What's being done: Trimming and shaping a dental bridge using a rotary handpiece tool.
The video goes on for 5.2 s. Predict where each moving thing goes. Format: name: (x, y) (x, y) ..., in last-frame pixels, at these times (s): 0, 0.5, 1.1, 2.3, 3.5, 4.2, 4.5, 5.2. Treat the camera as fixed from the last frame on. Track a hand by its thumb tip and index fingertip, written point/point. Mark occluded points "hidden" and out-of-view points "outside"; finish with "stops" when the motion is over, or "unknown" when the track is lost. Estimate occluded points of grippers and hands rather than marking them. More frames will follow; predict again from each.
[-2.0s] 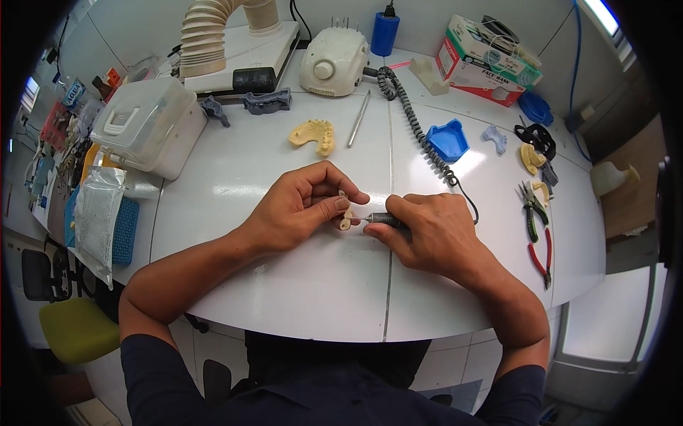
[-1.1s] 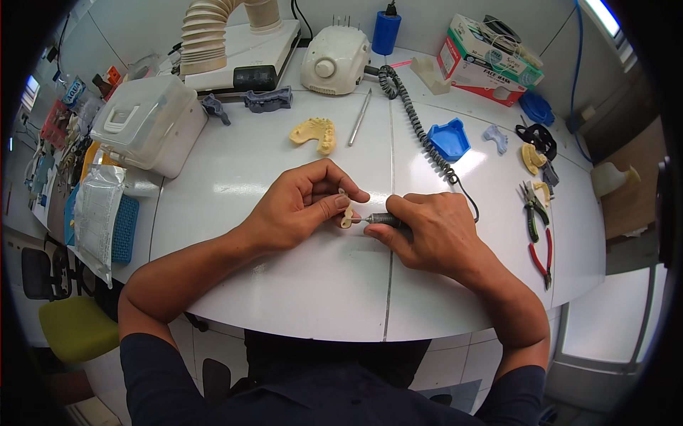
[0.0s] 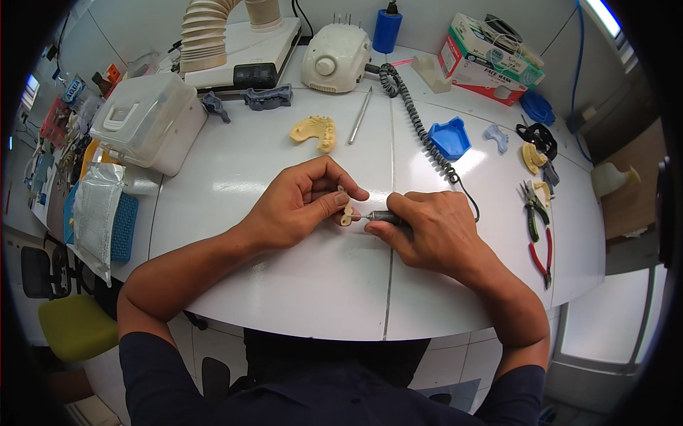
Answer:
black rotary handpiece with coiled cord: (394, 218) (395, 218) (399, 211) (407, 226) (408, 213) stops
left hand: (348, 197)/(352, 192) (348, 198)/(352, 191) (345, 196)/(358, 190) (352, 245)/(368, 207) (344, 229)/(349, 194) (344, 228)/(349, 194) unknown
right hand: (370, 230)/(404, 222) (370, 230)/(404, 223) (372, 220)/(407, 218) (380, 236)/(413, 225) (404, 226)/(376, 203) stops

